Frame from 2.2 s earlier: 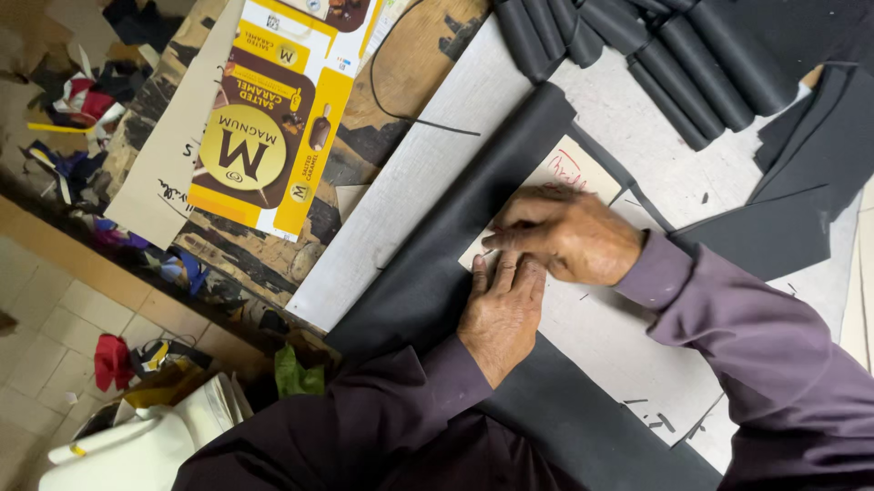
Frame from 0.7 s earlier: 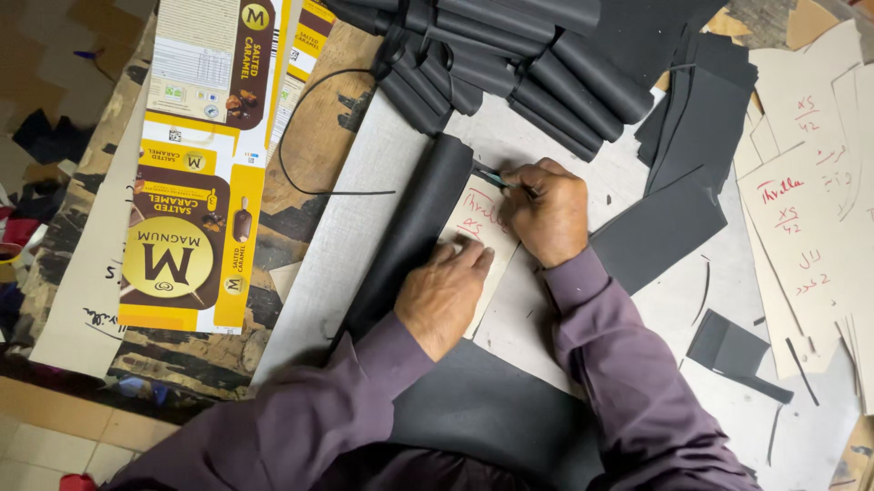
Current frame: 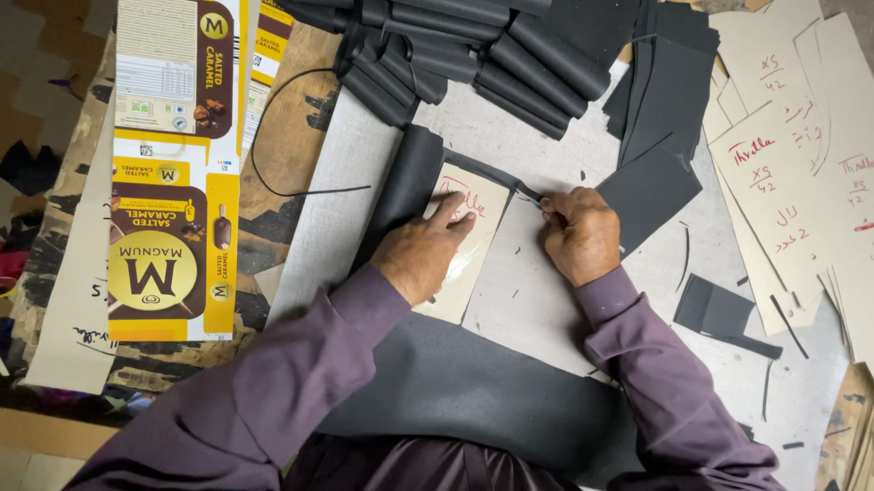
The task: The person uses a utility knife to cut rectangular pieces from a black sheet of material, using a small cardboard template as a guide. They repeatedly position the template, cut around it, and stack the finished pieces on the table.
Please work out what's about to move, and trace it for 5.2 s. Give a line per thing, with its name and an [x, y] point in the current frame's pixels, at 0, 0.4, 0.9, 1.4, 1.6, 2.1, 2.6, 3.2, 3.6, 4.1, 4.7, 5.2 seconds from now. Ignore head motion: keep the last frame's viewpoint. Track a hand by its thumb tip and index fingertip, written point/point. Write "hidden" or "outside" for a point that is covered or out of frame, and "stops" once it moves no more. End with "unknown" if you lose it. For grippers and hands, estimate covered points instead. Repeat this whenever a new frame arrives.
teal utility knife: [541, 203] [432, 323] [494, 265] [552, 210] [575, 189] [483, 175] [522, 185] [482, 186] [498, 190] [642, 221] [754, 302] [710, 184]
small cardboard template: [464, 239] [463, 234] [457, 241] [454, 243] [456, 243] [500, 314] stops
black rectangular piece: hidden hidden hidden hidden hidden [458, 243] [471, 244] [451, 248] [456, 248] [542, 227] [644, 342] [643, 199]
long thin black strip: [526, 188] [526, 188] [526, 188] [526, 188] [526, 188] hidden hidden [474, 158] [477, 165] [479, 147] [522, 109] [522, 109]
left hand: [442, 271]/[469, 214] [437, 240]/[473, 215] [421, 250]/[477, 214] [420, 267]/[477, 218] [423, 254]/[479, 218] [445, 298]/[423, 198] [444, 274]/[406, 177] [455, 161]/[456, 152] [459, 158]/[459, 152] [445, 132]/[445, 127] [609, 355]/[622, 317] [603, 223]/[597, 178]
right hand: [559, 209]/[545, 199] [451, 327]/[432, 315] [454, 348]/[434, 312] [524, 300]/[491, 297] [539, 205]/[546, 178] [469, 205]/[485, 190] [510, 207]/[516, 204] [472, 210]/[494, 180] [477, 205]/[489, 182] [598, 208]/[627, 209] [700, 285]/[698, 270] [681, 189]/[718, 168]

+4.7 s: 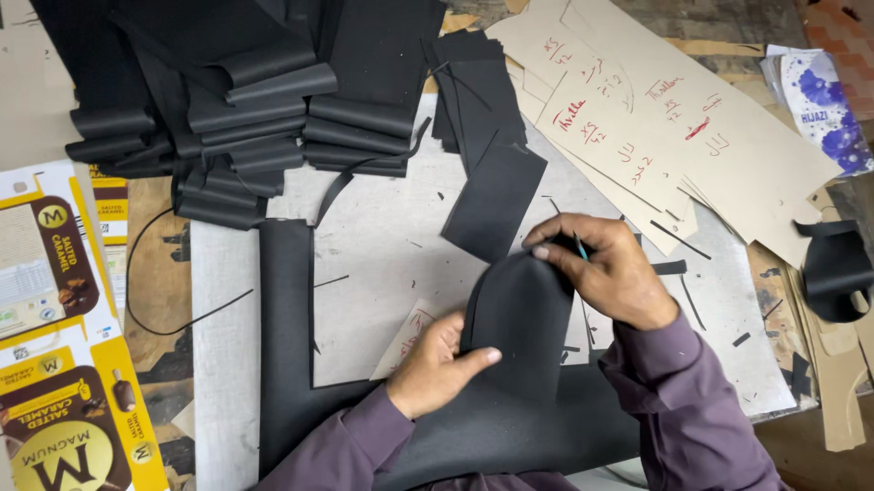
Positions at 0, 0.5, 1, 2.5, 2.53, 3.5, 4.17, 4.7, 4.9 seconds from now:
teal utility knife: [580, 248] [545, 159] [575, 201] [472, 152] [473, 152] [522, 127] [478, 167] [537, 118] [502, 229]
black rectangular piece: [522, 321] [499, 194] [513, 226] [411, 278] [410, 279] [423, 274] stops
black rectangular piece: [494, 200] [494, 200] [500, 244] [391, 267] [391, 268] hidden hidden hidden hidden
left hand: [499, 345]/[503, 305] [474, 228]/[453, 194] [483, 232]/[479, 192] [403, 288]/[404, 261] [403, 287]/[405, 260] [425, 287]/[421, 249] [434, 288]/[424, 248] [433, 272]/[425, 252] [398, 261]/[419, 257]
right hand: [536, 253]/[531, 242] [525, 172]/[545, 143] [539, 219]/[536, 209] [475, 160]/[489, 150] [472, 161]/[490, 153] [512, 136]/[517, 135] [474, 180]/[490, 167] [553, 112]/[529, 92] [469, 229]/[434, 214]

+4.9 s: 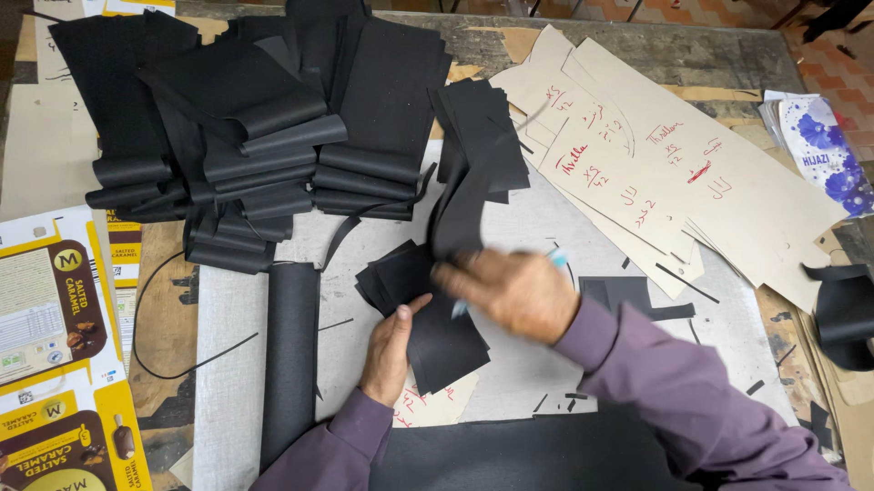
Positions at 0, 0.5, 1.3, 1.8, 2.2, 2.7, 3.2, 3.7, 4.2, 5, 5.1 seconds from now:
teal utility knife: [505, 284] [470, 151] [508, 140] [494, 153] [489, 141] [448, 365] [504, 125] [557, 108] [505, 278] [496, 322] [495, 320]
stack of black rectangular pieces: [478, 140] [470, 124] [471, 134] [472, 133] [473, 133] [475, 140] [474, 135] [509, 116] [448, 322] [421, 321] [422, 321]
left hand: [402, 307]/[423, 300] [430, 318]/[431, 311] [429, 318]/[432, 314] [429, 317]/[430, 313] [427, 318]/[414, 296] [416, 313]/[360, 275] [442, 330]/[414, 277] [434, 326]/[433, 294] [408, 317]/[420, 325] [364, 298]/[410, 293] [364, 299]/[410, 293]
right hand: [473, 282]/[438, 268] [453, 162]/[473, 135] [498, 142]/[496, 134] [486, 161]/[484, 149] [486, 148]/[491, 130] [459, 359]/[428, 339] [467, 143]/[515, 128] [504, 114]/[520, 82] [466, 290]/[453, 266] [457, 324]/[448, 301] [456, 324]/[449, 301]

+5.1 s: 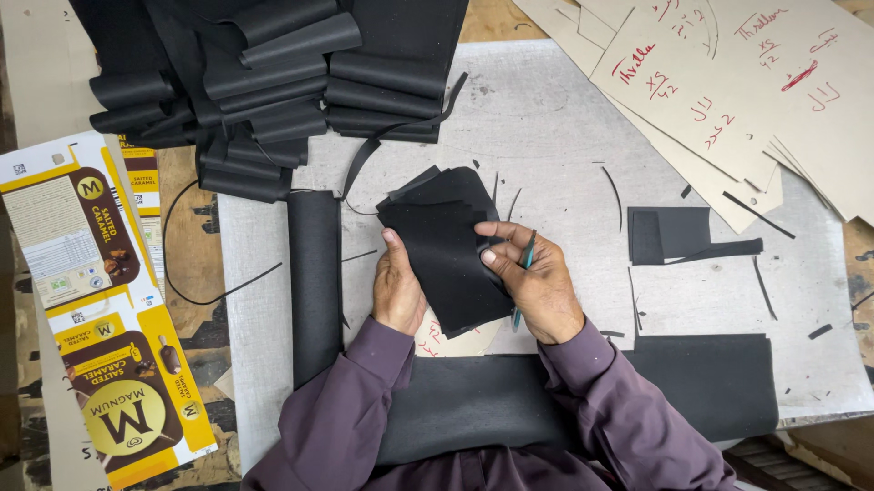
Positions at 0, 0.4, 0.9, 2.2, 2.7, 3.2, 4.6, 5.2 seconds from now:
teal utility knife: [527, 255] [510, 271] [542, 221] [532, 176] [536, 176] [379, 367] [481, 288] [787, 320]
small cardboard template: [453, 341] [453, 341] [453, 341] [453, 341] [453, 341] [453, 341] [449, 329] [723, 234]
stack of black rectangular pieces: [448, 254] [445, 253] [466, 257] outside [416, 32] [416, 32] [416, 32] hidden
black rectangular piece: hidden hidden hidden hidden hidden hidden [309, 271] [465, 289]
left hand: [386, 230]/[435, 224] [396, 233]/[438, 230] [466, 249]/[463, 222] outside [274, 208]/[238, 176] [298, 395]/[292, 344] [287, 306]/[269, 279] [413, 322]/[408, 277]
right hand: [484, 259]/[477, 233] [470, 270]/[473, 225] [498, 241]/[488, 199] [526, 167]/[537, 166] [521, 170]/[539, 167] [394, 380]/[374, 357] [459, 344]/[491, 289] [787, 288]/[788, 273]

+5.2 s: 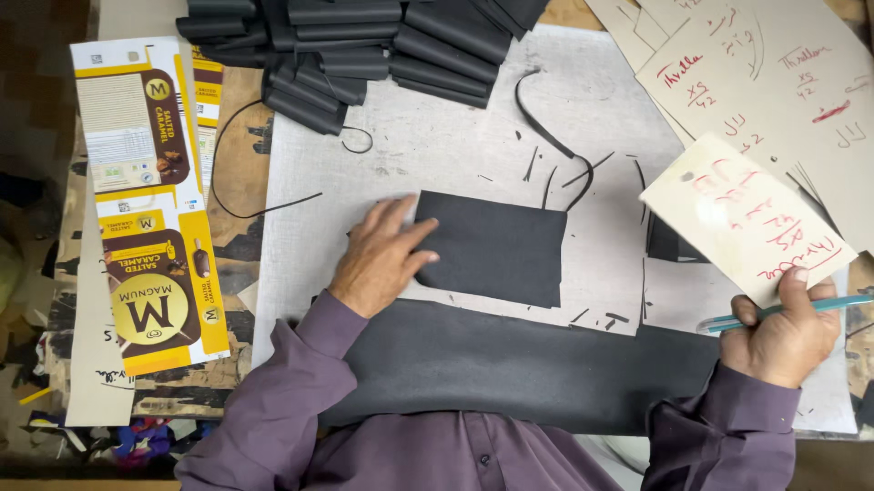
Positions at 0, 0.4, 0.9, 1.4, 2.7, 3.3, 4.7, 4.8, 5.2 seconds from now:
teal utility knife: [792, 308] [571, 273] [548, 274] [550, 297] [540, 299] [443, 204] hidden hidden [571, 271]
small cardboard template: [746, 222] [490, 254] [487, 264] [490, 262] [482, 260] [497, 285] [464, 260] [476, 262] [480, 260]
left hand: [439, 264]/[441, 222] [420, 253]/[394, 205] [432, 289]/[411, 258] [426, 291]/[418, 269] [453, 308]/[463, 282] [480, 314]/[466, 280] [485, 309]/[473, 281] [487, 310]/[475, 281] [517, 279]/[511, 250]
right hand: [797, 279]/[800, 264] [531, 268]/[561, 250] [515, 281]/[562, 256] [522, 307]/[546, 284] [520, 306]/[536, 285] [431, 270]/[406, 272] [489, 234]/[472, 220] [533, 241]/[527, 234] [566, 282]/[574, 265]

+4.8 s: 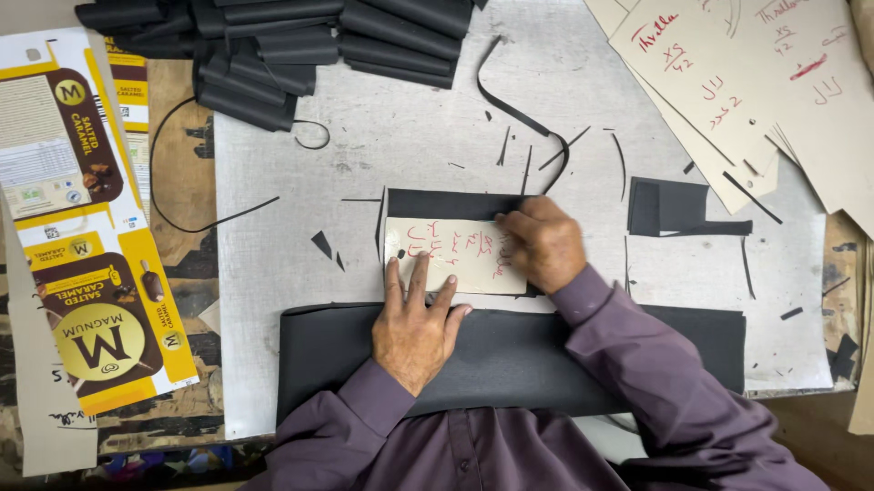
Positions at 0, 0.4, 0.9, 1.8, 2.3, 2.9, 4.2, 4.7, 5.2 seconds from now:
teal utility knife: hidden [553, 258] [561, 250] [577, 235] [550, 121] [607, 213] [700, 221] [792, 395] [763, 362]
small cardboard template: [453, 256] [455, 252] [451, 252] [456, 303] [283, 165] [262, 181] stops
large black sheet: [505, 361] [505, 361] [505, 361] [505, 361] [505, 361] [505, 361] [471, 359] [472, 349] [481, 353]
black rectangular piece: [462, 239] hidden hidden [427, 285] [298, 126] [339, 162] stops
long thin black strip: [526, 120] [526, 120] [526, 120] [526, 120] [506, 89] hidden [686, 269] hidden hidden
wide black offcut strip: [457, 205] [457, 205] [457, 205] [457, 205] [457, 205] [542, 224] [629, 205] hidden hidden
L-shaped black scrap: [672, 210] [672, 210] [672, 210] [672, 210] [672, 210] [672, 210] [673, 240] hidden hidden
left hand: [469, 309]/[454, 279] [498, 273]/[489, 242] [497, 280]/[509, 231] [489, 305]/[503, 308] [336, 147]/[364, 102] [384, 321]/[382, 263] [276, 332]/[277, 337] [270, 331]/[273, 335] [278, 338]/[276, 339]
right hand: [512, 230]/[505, 224] [549, 271]/[555, 252] [530, 293]/[534, 271] [548, 245]/[552, 233] [531, 137]/[544, 102] [615, 218]/[605, 202] [686, 231]/[690, 214] [741, 384]/[771, 361] [717, 367]/[746, 348]

